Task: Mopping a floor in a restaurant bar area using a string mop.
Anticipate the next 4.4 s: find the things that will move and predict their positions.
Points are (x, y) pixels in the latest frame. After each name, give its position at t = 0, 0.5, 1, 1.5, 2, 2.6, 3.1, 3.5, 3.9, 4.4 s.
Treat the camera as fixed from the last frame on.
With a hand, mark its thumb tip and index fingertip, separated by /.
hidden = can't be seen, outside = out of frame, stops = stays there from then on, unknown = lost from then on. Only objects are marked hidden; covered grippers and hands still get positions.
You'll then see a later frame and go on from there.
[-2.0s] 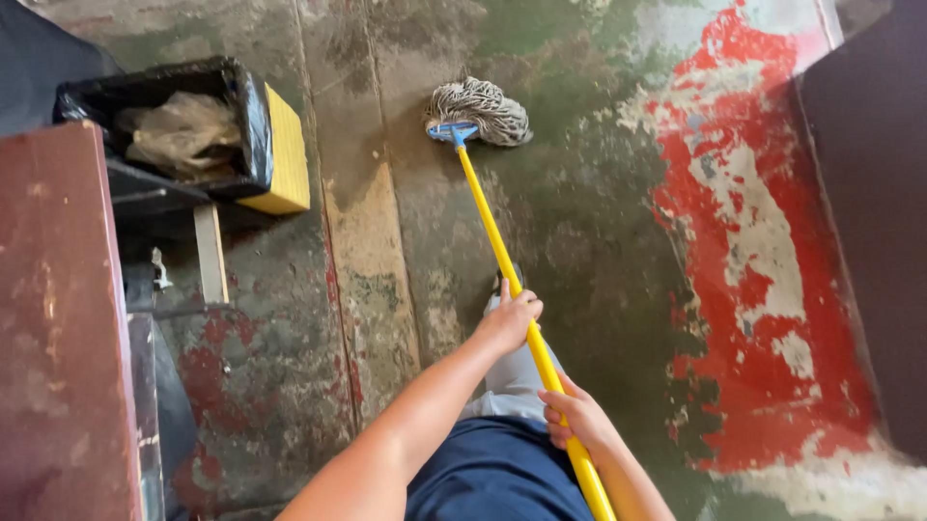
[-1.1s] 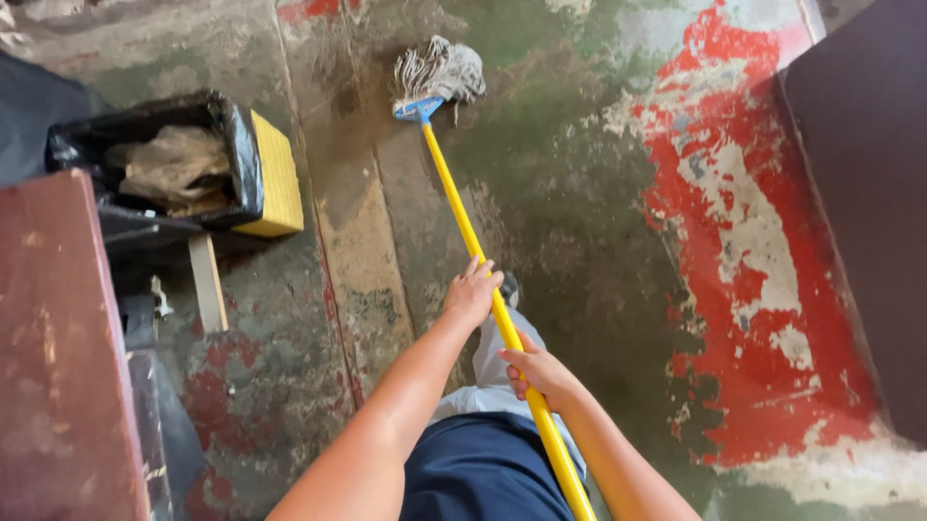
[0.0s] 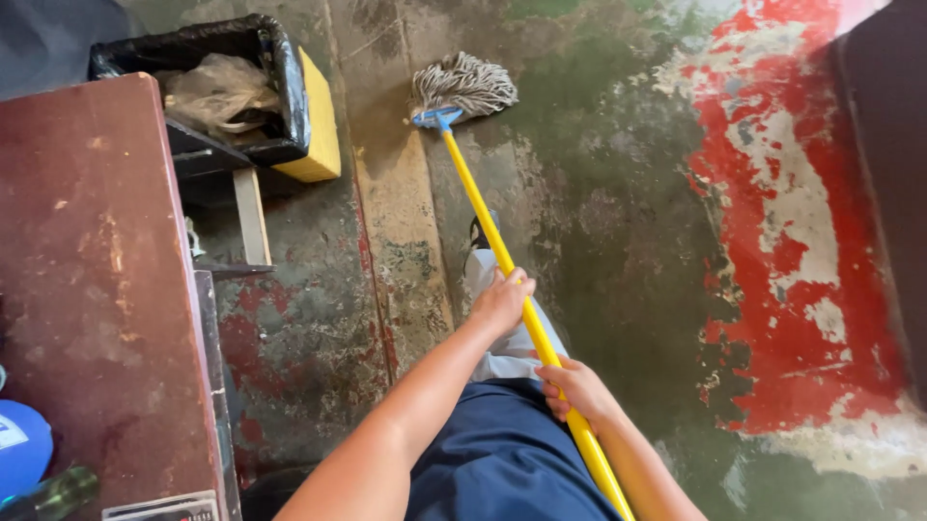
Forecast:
string mop with yellow handle: (487, 223) (471, 95) (465, 94) (464, 264) (453, 389) (473, 507) (480, 388) (466, 397) (467, 450) outside
left hand: (525, 301)/(529, 295) (495, 164)/(497, 163) (487, 171)/(490, 160) (501, 341)/(493, 317) (487, 481)/(481, 457) outside (483, 450)/(488, 445) (477, 471)/(473, 457) outside/(476, 501) outside
right hand: (541, 369)/(530, 356) (509, 197)/(500, 196) (495, 197)/(490, 200) (499, 396)/(496, 395) outside outside outside outside outside outside

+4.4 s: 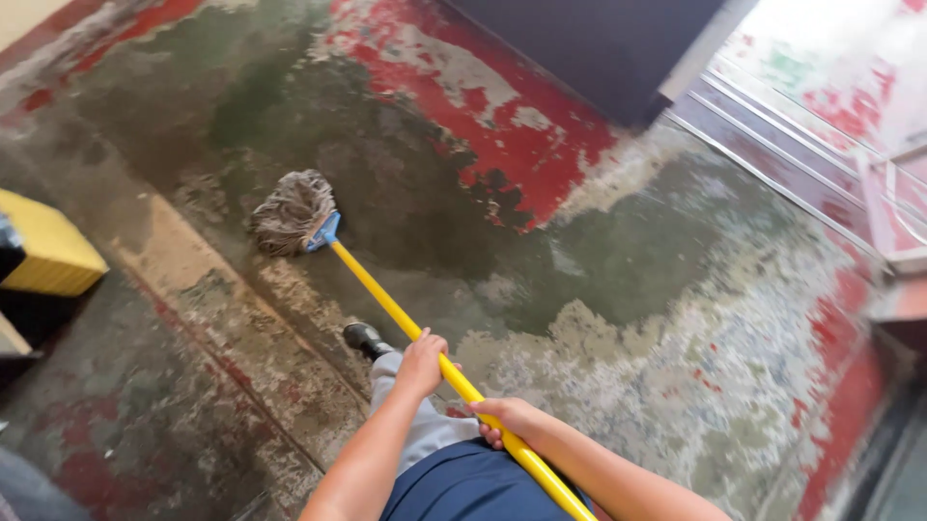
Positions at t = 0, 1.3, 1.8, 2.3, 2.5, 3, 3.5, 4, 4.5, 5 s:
string mop with yellow handle: (394, 310) (416, 303) (445, 299) (456, 340) (443, 335) (349, 285) (284, 247) (334, 300) (429, 316) (443, 321)
left hand: (457, 368)/(440, 357) (456, 380)/(445, 369) (484, 360)/(477, 345) (514, 402)/(513, 396) (501, 388)/(502, 382) (406, 332)/(406, 319) (331, 307)/(329, 269) (399, 347)/(399, 329) (500, 388)/(501, 375) (514, 377)/(496, 371)
right hand: (477, 403)/(466, 409) (461, 439)/(455, 455) (502, 400)/(489, 384) (587, 475)/(571, 456) (564, 456)/(551, 435) (435, 362)/(429, 360) (345, 284)/(340, 284) (424, 370)/(426, 385) (540, 423)/(533, 441) (527, 404)/(528, 431)

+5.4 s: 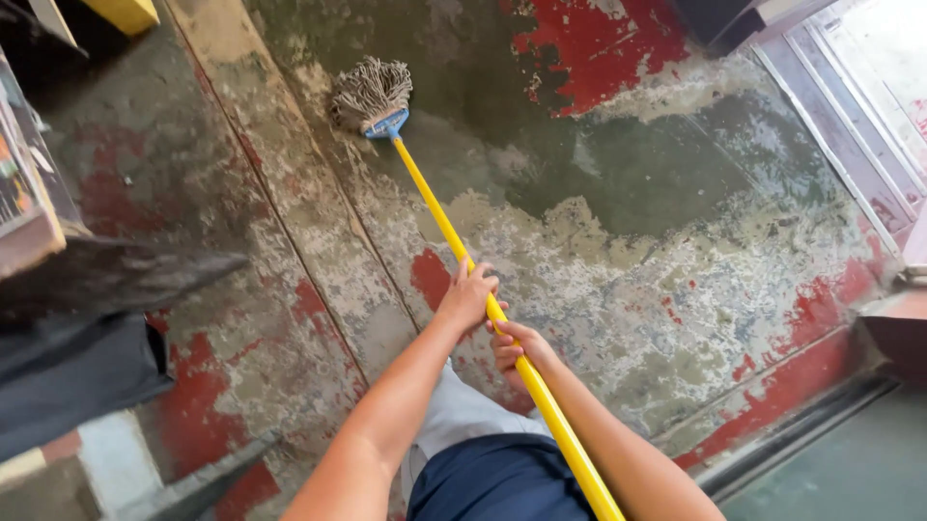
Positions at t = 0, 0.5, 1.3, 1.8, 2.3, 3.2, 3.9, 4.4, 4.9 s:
string mop with yellow handle: (443, 223) (477, 278) (458, 196) (479, 229) (511, 283) (365, 185) (356, 157) (408, 118) (411, 105)
left hand: (500, 296)/(490, 292) (556, 378)/(544, 366) (488, 258)/(491, 237) (536, 299)/(525, 287) (576, 360)/(575, 353) (429, 225)/(425, 221) (457, 170)/(453, 162) (485, 93)/(482, 83) (476, 41)/(466, 50)
right hand: (501, 323)/(494, 328) (558, 394)/(550, 403) (502, 265)/(500, 282) (541, 328)/(543, 340) (606, 398)/(605, 417) (430, 248)/(446, 265) (445, 148)/(466, 183) unknown

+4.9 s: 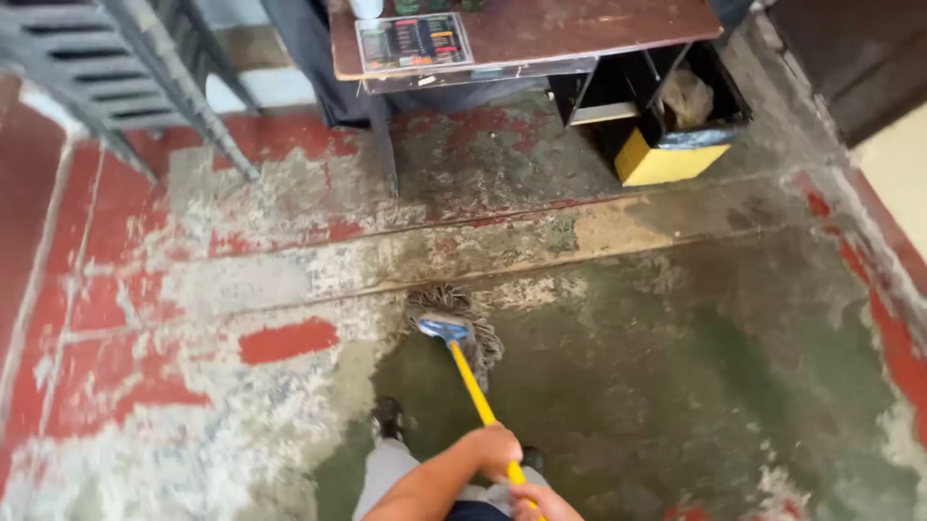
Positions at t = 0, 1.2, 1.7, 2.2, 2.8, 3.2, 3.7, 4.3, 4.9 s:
string mop with yellow handle: (475, 394) (285, 353) (192, 240) (149, 248) (82, 231) (17, 225) outside outside outside
left hand: (505, 479)/(502, 466) (345, 345)/(330, 337) (279, 247)/(267, 231) (233, 223)/(227, 218) (168, 205)/(158, 199) (101, 196)/(88, 190) (53, 304)/(25, 304) (31, 290)/(6, 287) (101, 317)/(81, 316)
right hand: (517, 481)/(524, 492) (353, 347)/(363, 349) (288, 223)/(297, 231) (245, 205)/(253, 212) (184, 190)/(190, 184) (117, 179)/(125, 177) (66, 281)/(74, 283) (37, 275)/(53, 276) (96, 298)/(109, 305)

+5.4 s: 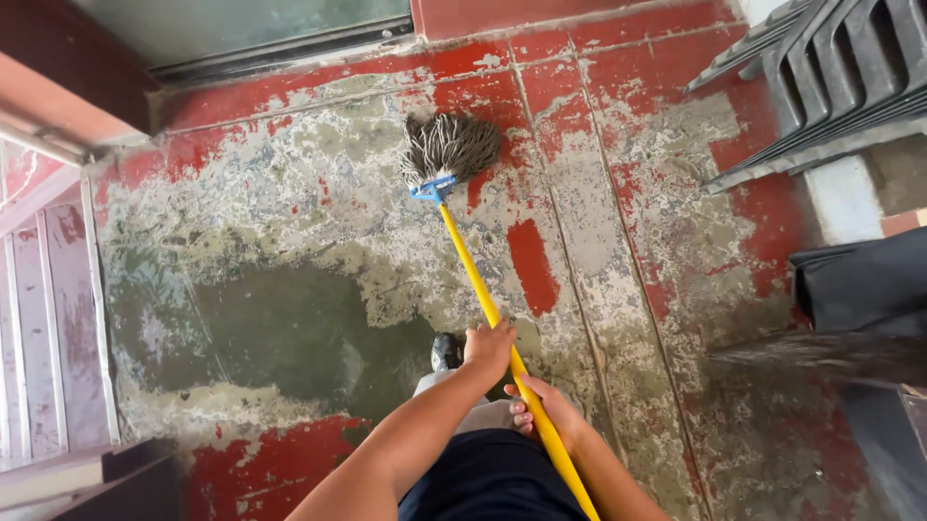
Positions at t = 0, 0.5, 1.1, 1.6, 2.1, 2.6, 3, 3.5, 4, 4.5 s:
string mop with yellow handle: (475, 278) (481, 267) (451, 286) (395, 272) (376, 280) (357, 311) (362, 310) (339, 307) (280, 284) (225, 285)
left hand: (505, 349)/(509, 332) (503, 347)/(509, 335) (475, 357)/(483, 341) (421, 347)/(432, 317) (414, 345)/(419, 336) (402, 389)/(408, 379) (406, 393)/(411, 382) (385, 376)/(389, 365) (335, 341)/(338, 330) (287, 323)/(277, 311)
right hand: (523, 375)/(510, 391) (528, 384)/(506, 390) (491, 397)/(494, 371) (427, 339)/(427, 336) (413, 352)/(415, 354) (415, 406)/(410, 398) (416, 411)/(413, 400) (392, 404)/(390, 382) (340, 362)/(338, 360) (285, 319)/(285, 340)

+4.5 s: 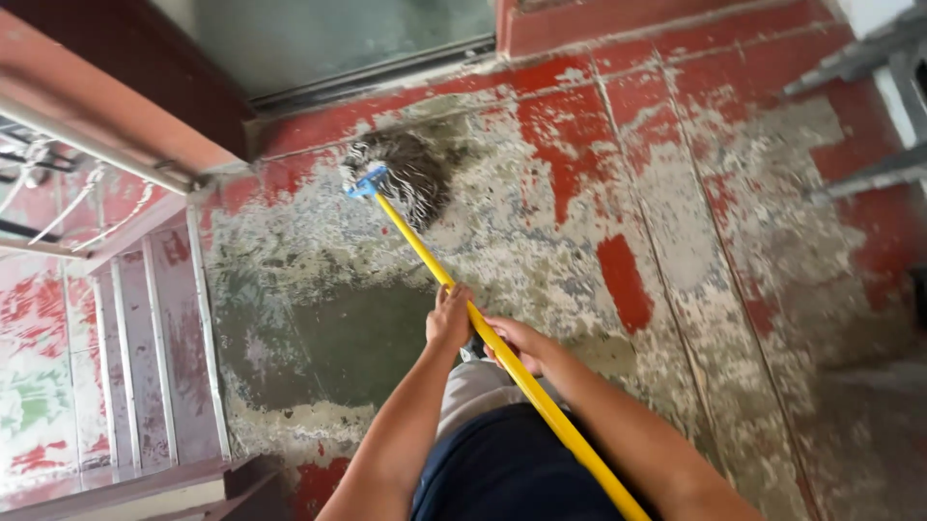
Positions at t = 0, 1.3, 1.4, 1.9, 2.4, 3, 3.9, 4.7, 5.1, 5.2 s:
string mop with yellow handle: (435, 266) (596, 348) (607, 337) (630, 381) (693, 517) outside outside outside outside outside
left hand: (480, 313)/(472, 299) (572, 401)/(592, 385) (572, 397)/(593, 383) (603, 432)/(619, 427) outside outside outside outside outside outside
right hand: (486, 314)/(482, 334) (575, 434)/(565, 449) (578, 436)/(569, 453) (599, 486)/(591, 501) outside outside outside outside outside outside

